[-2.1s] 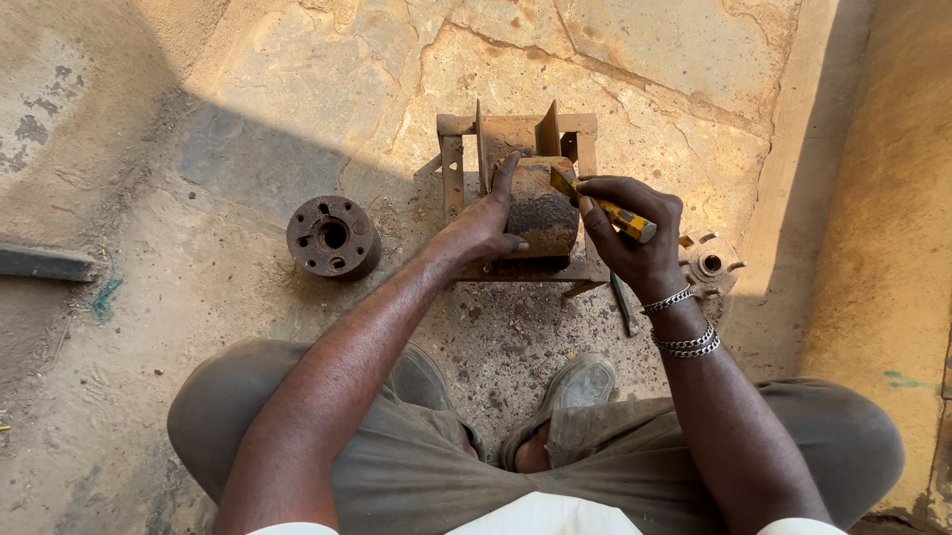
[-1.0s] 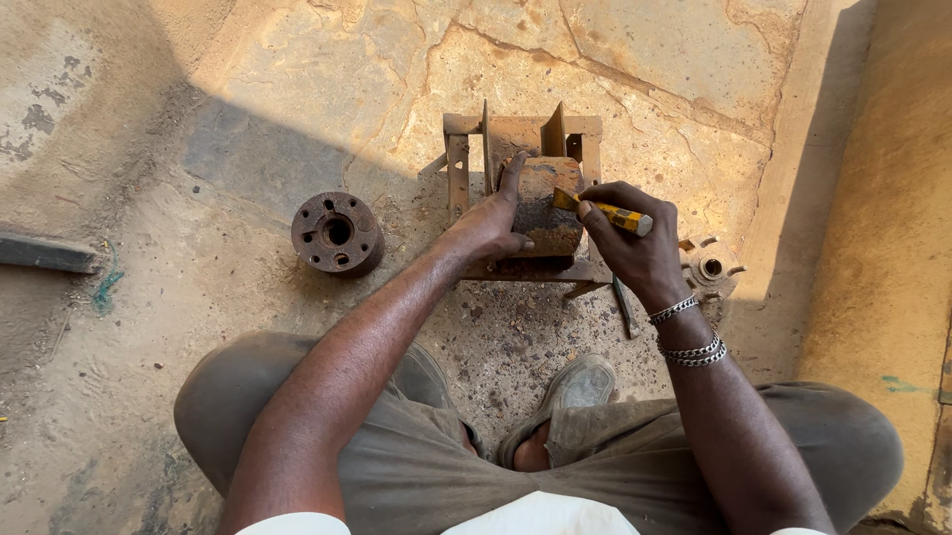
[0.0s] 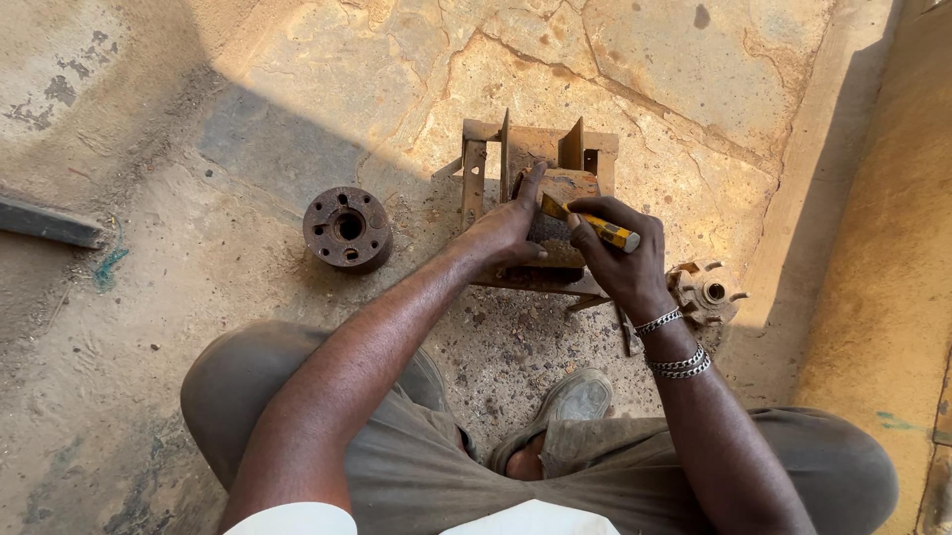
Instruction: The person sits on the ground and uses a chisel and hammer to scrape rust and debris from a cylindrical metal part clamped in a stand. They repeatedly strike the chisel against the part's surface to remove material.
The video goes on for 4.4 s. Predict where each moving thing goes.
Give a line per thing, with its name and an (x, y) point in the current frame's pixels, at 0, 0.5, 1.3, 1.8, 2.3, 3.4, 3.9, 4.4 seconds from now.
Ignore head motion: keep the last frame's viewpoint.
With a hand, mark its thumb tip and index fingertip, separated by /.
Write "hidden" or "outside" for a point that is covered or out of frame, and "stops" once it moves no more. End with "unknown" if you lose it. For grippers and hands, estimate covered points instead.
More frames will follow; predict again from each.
yellow metal chisel: (589, 224) (592, 227) (596, 236) (595, 233) (604, 232) (613, 223) stops
left hand: (549, 256)/(529, 159) (552, 254)/(512, 168) stops
right hand: (574, 218)/(575, 208) (578, 221)/(580, 207) (575, 225)/(578, 212) (576, 224)/(578, 210) (579, 223)/(582, 209) (587, 219)/(593, 213) (589, 216)/(596, 211) (594, 210)/(599, 208)

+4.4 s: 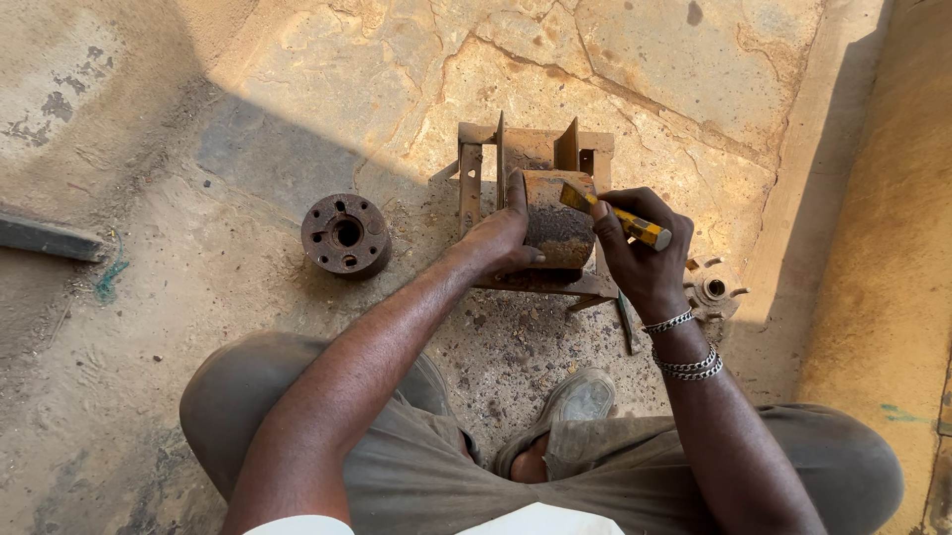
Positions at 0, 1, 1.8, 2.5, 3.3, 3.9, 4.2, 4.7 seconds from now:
yellow metal chisel: (614, 217) (610, 217) (611, 223) (607, 225) (598, 215) (585, 228) (597, 222) (596, 220)
left hand: (543, 256)/(503, 173) (543, 257)/(504, 172) (539, 246)/(512, 176) (539, 250)/(512, 174) (534, 239)/(513, 175) (535, 231)/(511, 176) (528, 239)/(511, 178) (545, 260)/(512, 198)
right hand: (590, 209)/(595, 207) (587, 213)/(591, 206) (584, 219)/(591, 214) (581, 216)/(590, 210) (574, 217)/(581, 208) stops

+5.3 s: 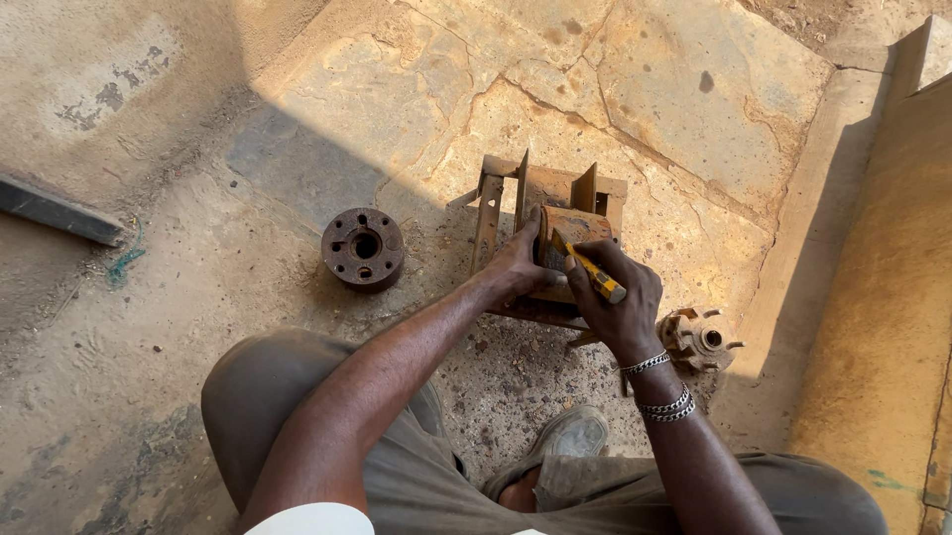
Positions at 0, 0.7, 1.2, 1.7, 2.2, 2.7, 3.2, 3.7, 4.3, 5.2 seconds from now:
yellow metal chisel: (588, 267) (604, 261) (604, 258) (607, 255) (599, 258) (612, 250) (614, 250) (626, 253) (602, 262) (618, 261)
right hand: (572, 263)/(580, 251) (581, 258)/(587, 247) (579, 257)/(586, 246) (583, 255)/(588, 242) (578, 254)/(585, 243) (587, 250)/(591, 241) (585, 254)/(592, 243) (596, 251)/(602, 242) stops

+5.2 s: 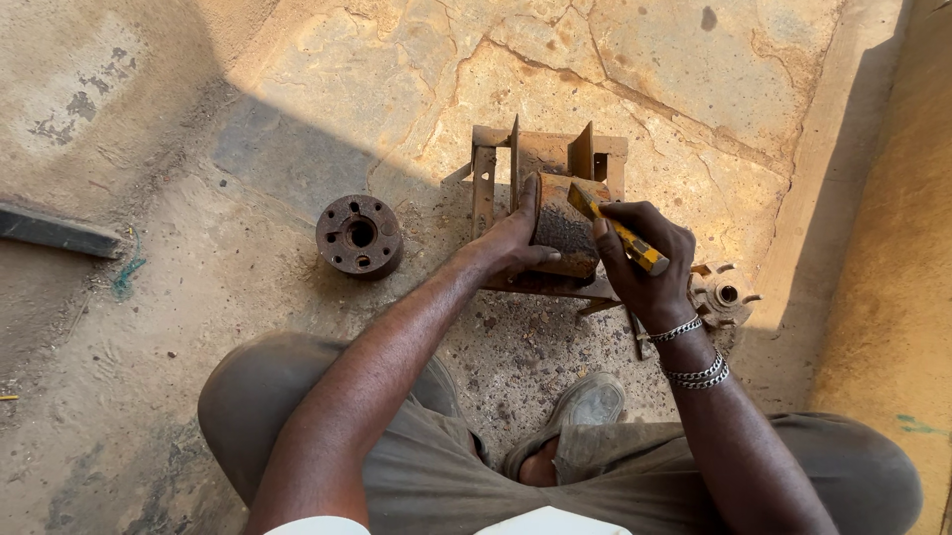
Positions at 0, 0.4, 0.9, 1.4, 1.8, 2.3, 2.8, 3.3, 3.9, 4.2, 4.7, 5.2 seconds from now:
yellow metal chisel: (617, 230) (608, 230) (609, 235) (615, 236) (637, 224) (635, 221) (627, 220) (620, 222) (603, 224) stops
right hand: (589, 223)/(594, 217) (593, 220)/(599, 212) (596, 222)/(603, 220) (606, 222)/(614, 218) (611, 216)/(617, 214) (609, 213)/(616, 210) (600, 212)/(604, 207) (598, 213)/(603, 212) (592, 213)/(596, 212) (590, 215)/(593, 214) (593, 216)/(596, 211) (597, 209)/(599, 211)

